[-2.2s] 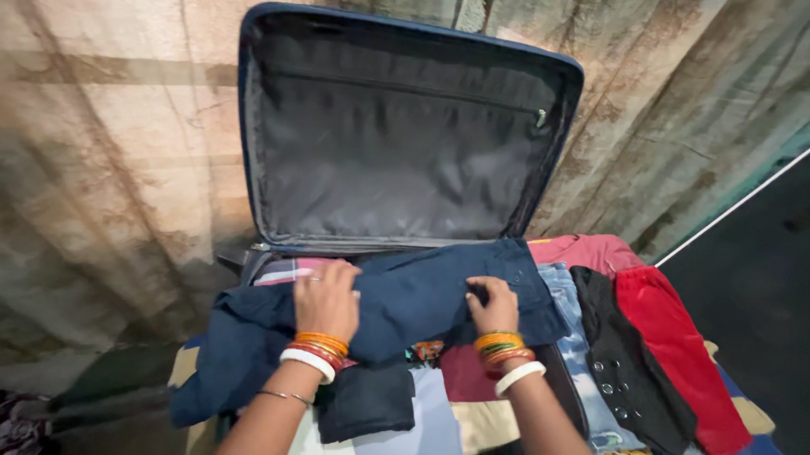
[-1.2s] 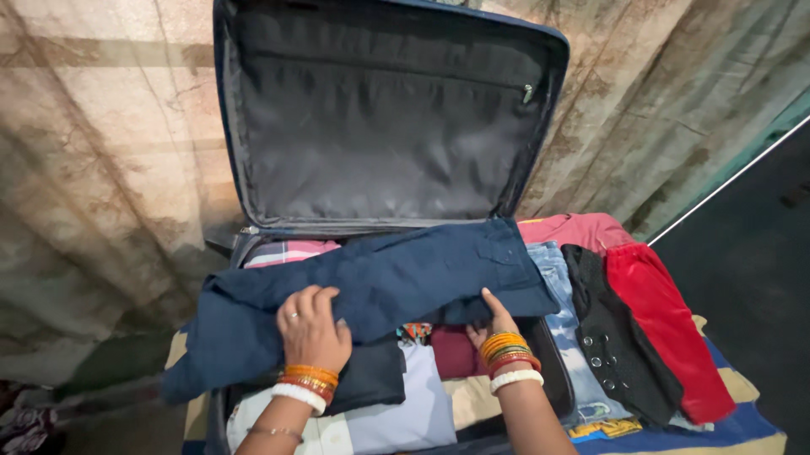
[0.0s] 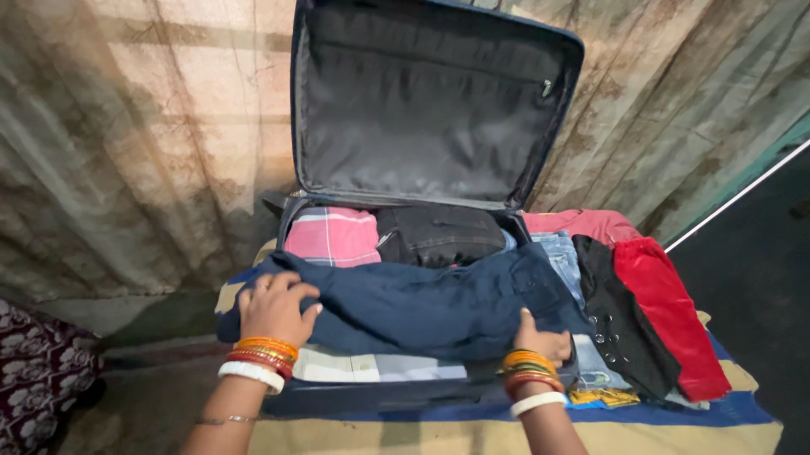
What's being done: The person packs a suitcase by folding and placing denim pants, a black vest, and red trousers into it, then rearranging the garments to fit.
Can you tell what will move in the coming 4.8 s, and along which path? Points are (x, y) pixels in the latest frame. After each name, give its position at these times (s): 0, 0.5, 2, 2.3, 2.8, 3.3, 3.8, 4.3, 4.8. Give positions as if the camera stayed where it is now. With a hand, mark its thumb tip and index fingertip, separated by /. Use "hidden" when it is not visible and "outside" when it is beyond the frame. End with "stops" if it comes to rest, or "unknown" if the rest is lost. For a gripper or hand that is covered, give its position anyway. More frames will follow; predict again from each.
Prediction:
navy blue trousers: (411, 307) (429, 306) (501, 295) (508, 295) (480, 292) (396, 304) (396, 301) (395, 299) (379, 308)
left hand: (318, 314)/(313, 298) (312, 309)/(286, 272) (431, 300)/(408, 287) (458, 307)/(429, 303) (426, 276)/(407, 282) (345, 284)/(318, 256) (391, 345)/(359, 273) (346, 328)/(372, 297) (316, 345)/(333, 320)
right hand: (524, 310)/(567, 333) (353, 368)/(363, 315) (512, 298)/(518, 303) (500, 311)/(504, 326) (509, 306)/(494, 308) (468, 324)/(493, 320) (468, 313)/(470, 328) (472, 310)/(474, 317) (452, 339)/(482, 315)

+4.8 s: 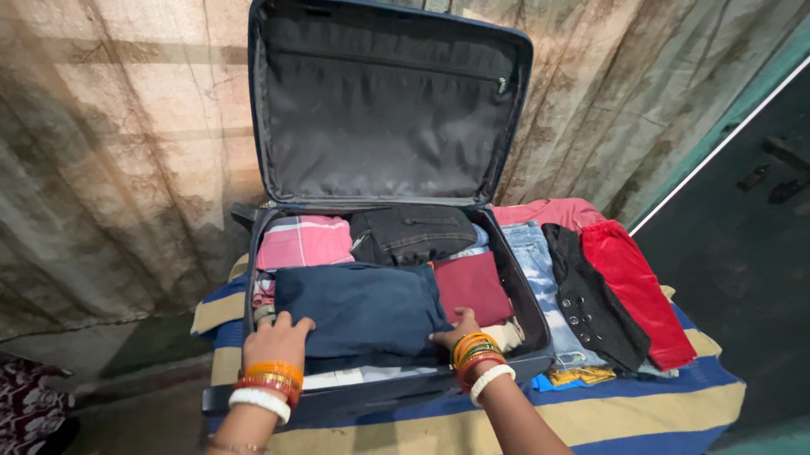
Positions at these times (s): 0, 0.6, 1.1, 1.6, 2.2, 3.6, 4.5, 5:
navy blue trousers: (358, 311) (366, 309) (364, 311) (360, 312) (354, 313) (568, 255) (573, 265) (552, 244)
left hand: (297, 351)/(313, 326) (367, 314)/(348, 277) (353, 305)/(327, 274) (330, 301)/(300, 274) (314, 306)/(264, 279) (497, 275)/(532, 267) (543, 268)/(514, 264) (517, 241)/(495, 237)
right hand: (433, 335)/(461, 309) (365, 346)/(378, 299) (373, 346)/(398, 301) (372, 349)/(411, 306) (372, 349)/(421, 301) (667, 254)/(644, 239) (635, 252)/(622, 245) (608, 226)/(598, 222)

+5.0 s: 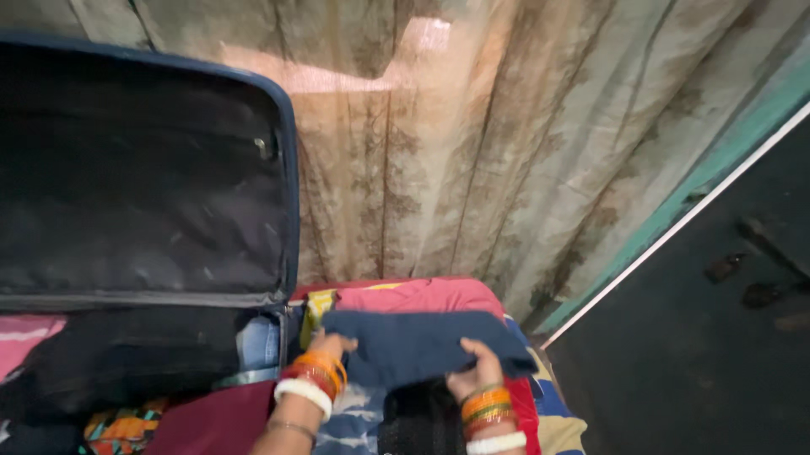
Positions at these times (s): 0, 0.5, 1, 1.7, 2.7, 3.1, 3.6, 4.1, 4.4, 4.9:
navy blue trousers: (418, 344) (409, 322) (408, 317) (416, 304) (411, 321) (416, 317) stops
left hand: (353, 343)/(334, 332) (343, 336)/(328, 322) (335, 325)/(320, 317) (326, 321)/(320, 307) (318, 325)/(315, 319) (401, 327)/(385, 296) (402, 330)/(383, 299) (391, 348)/(369, 315) (379, 385)/(355, 351) outside/(343, 410)
right hand: (465, 340)/(460, 328) (456, 331)/(451, 332) (464, 348)/(467, 348) (506, 331)/(504, 304) (506, 339)/(498, 317) (454, 311)/(459, 289) (443, 313)/(452, 289) (445, 340)/(459, 312) (440, 375)/(461, 340) (434, 421)/(455, 385)

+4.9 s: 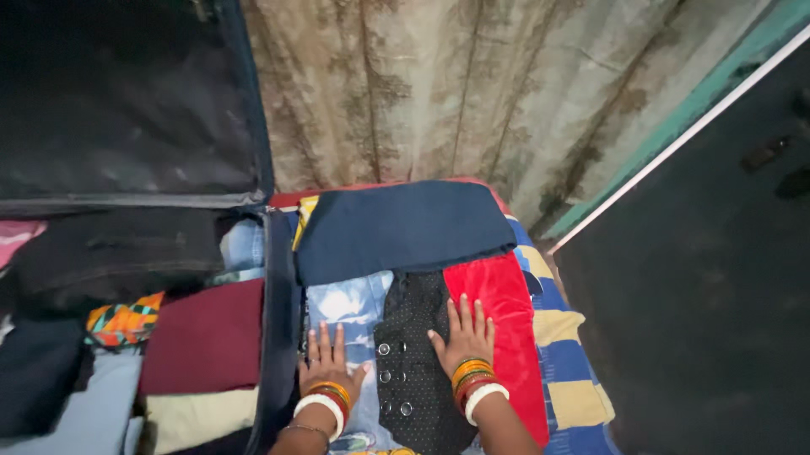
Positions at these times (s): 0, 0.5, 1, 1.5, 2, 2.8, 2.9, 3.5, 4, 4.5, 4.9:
left hand: (366, 363)/(337, 322) (351, 407)/(341, 386) (8, 426)/outside outside outside outside outside outside outside outside outside
right hand: (430, 331)/(453, 296) (403, 361)/(424, 335) outside/(117, 399) outside/(118, 435) outside/(109, 454) outside/(113, 450) outside/(113, 449) outside/(100, 439) outside (65, 446)/(109, 395) (199, 382)/(229, 394)

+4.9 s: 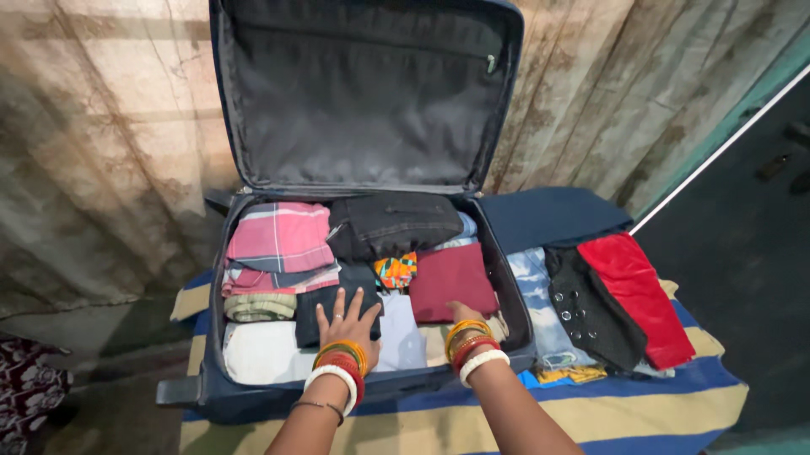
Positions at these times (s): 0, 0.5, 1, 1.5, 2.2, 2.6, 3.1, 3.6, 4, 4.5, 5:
maroon shorts: (452, 281) (455, 277) (392, 283) (356, 305) (357, 306) (353, 286) (327, 266) (335, 244) (373, 267) (364, 253) (365, 260)
left hand: (378, 345)/(377, 305) (378, 343)/(377, 304) (349, 298)/(345, 273) (314, 303)/(302, 308) (299, 289)/(260, 273) (369, 271)/(367, 275) (267, 216)/(274, 223) (180, 199)/(191, 194) (230, 174)/(238, 177) (282, 275)/(258, 274) (287, 289)/(258, 277)
right hand: (448, 301)/(456, 316) (458, 283)/(465, 284) (363, 276)/(357, 269) (368, 324)/(362, 319) (398, 312)/(405, 321) (350, 302)/(349, 273) (379, 352)/(393, 317) (502, 260)/(496, 245) (511, 218)/(519, 207) (397, 301)/(400, 288) (360, 351)/(367, 313)

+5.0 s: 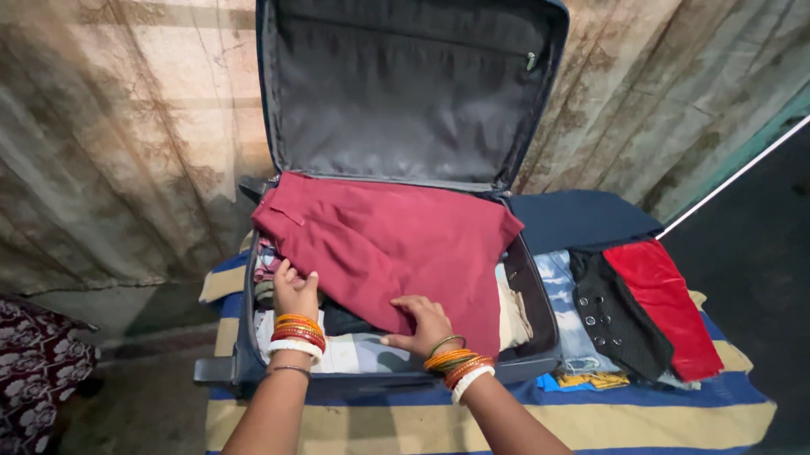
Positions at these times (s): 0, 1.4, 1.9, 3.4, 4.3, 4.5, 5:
left hand: (316, 275)/(289, 262) (343, 277)/(345, 271) (296, 233)/(291, 231) (390, 261)/(382, 220) (390, 277)/(381, 236) (390, 280)/(383, 243) (343, 272)/(306, 278)
right hand: (388, 340)/(395, 302) (427, 301)/(432, 290) (437, 312)/(434, 298) (450, 249)/(465, 216) (505, 260)/(499, 258) (511, 268)/(506, 267) (496, 285)/(491, 291)

